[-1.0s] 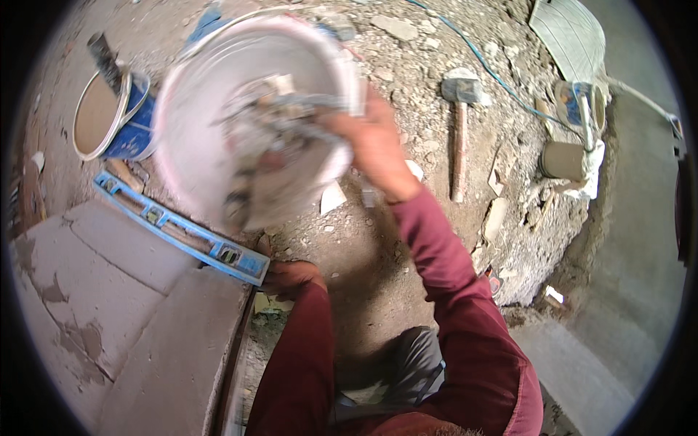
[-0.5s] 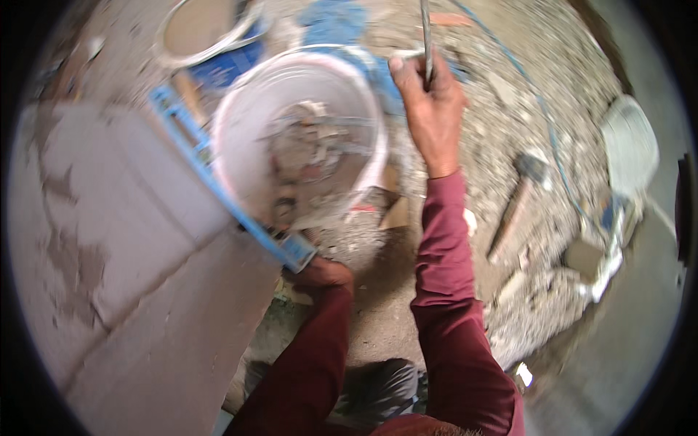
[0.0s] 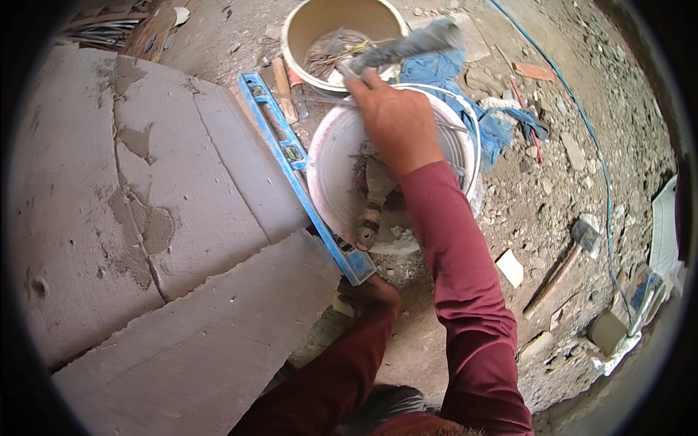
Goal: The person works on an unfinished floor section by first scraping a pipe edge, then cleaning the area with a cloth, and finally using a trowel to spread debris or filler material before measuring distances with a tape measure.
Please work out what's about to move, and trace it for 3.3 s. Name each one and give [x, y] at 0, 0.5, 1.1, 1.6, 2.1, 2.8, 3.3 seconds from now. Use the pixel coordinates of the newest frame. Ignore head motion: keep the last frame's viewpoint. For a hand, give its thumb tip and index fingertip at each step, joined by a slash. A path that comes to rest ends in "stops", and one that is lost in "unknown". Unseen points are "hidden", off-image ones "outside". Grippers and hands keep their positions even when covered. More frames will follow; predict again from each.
blue bucket with cream interior: [342, 46] [313, 58] [314, 75] [314, 75] [314, 75] hidden hidden
thin metal blade tool: [333, 100] [306, 103] [415, 260] [452, 320] [445, 314] [445, 310] [450, 306]
left hand: [370, 265]/[337, 275] [368, 268]/[340, 267] [366, 266]/[338, 271] [363, 266]/[335, 267] [353, 261]/[339, 255] [336, 246]/[329, 247] [362, 260]/[340, 245]
right hand: [366, 96]/[359, 88] [358, 102]/[344, 92] [493, 288]/[499, 281] [457, 330]/[465, 327] [449, 325]/[459, 323] [448, 324]/[457, 320] [452, 320]/[458, 311]

